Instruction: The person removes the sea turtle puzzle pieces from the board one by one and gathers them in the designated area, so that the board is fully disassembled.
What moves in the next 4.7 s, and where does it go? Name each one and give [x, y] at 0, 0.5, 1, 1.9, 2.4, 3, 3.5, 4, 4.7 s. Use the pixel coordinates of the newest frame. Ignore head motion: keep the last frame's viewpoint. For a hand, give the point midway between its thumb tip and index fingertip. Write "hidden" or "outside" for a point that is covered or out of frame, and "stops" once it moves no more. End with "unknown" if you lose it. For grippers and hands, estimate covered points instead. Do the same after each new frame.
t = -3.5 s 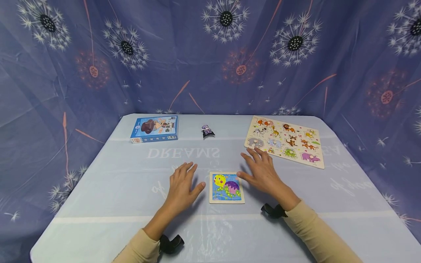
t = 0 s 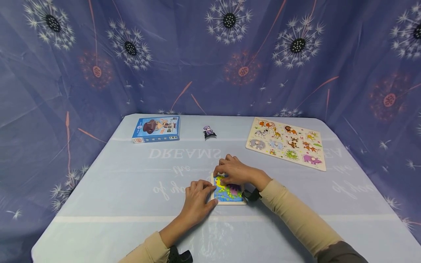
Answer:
blue puzzle piece with yellow turtle face: [219, 180] [219, 180] [219, 180] [219, 179] [219, 179] [218, 179] [218, 179] [221, 177] [241, 172]
right hand: [217, 182] [217, 181] [218, 181] [220, 181] [220, 181] [219, 180] [219, 180] [223, 178] [243, 174]

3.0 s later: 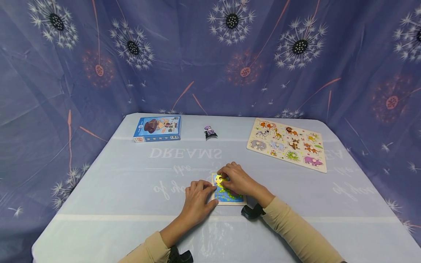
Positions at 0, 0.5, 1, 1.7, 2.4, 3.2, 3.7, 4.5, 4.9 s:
blue puzzle piece with yellow turtle face: [219, 179] [219, 179] [222, 177] [242, 172] [255, 173] [259, 174] [259, 174] hidden hidden
right hand: [220, 180] [220, 180] [224, 178] [244, 174] [259, 174] [262, 175] [262, 175] [246, 176] [236, 178]

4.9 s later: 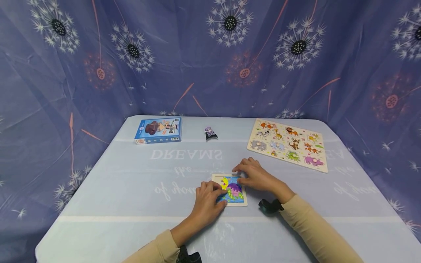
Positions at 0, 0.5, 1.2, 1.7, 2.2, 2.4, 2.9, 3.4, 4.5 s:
right hand: [236, 179] [228, 183] stops

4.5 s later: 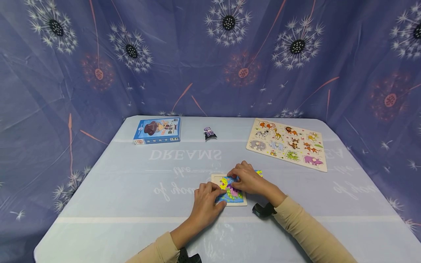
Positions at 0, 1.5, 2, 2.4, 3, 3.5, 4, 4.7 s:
blue and yellow puzzle edge piece: [227, 180] [244, 173] [256, 170] [265, 172] [270, 174] [270, 174] [269, 175] hidden
right hand: [229, 183] [247, 175] [260, 172] [270, 174] [275, 176] [275, 176] [270, 177] [246, 183]

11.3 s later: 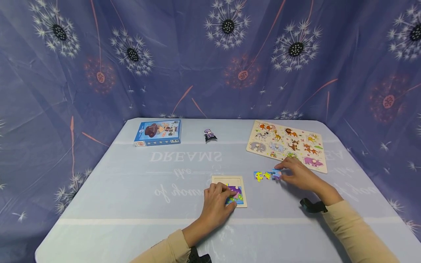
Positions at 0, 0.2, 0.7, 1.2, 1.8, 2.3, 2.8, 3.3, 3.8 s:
left hand: [237, 200] [237, 200] [236, 200] [236, 200] [236, 200] [224, 194] [215, 191] stops
right hand: [280, 174] [284, 175] [286, 177] [286, 177] [281, 176] [254, 183] [233, 190] [226, 191] [224, 192]

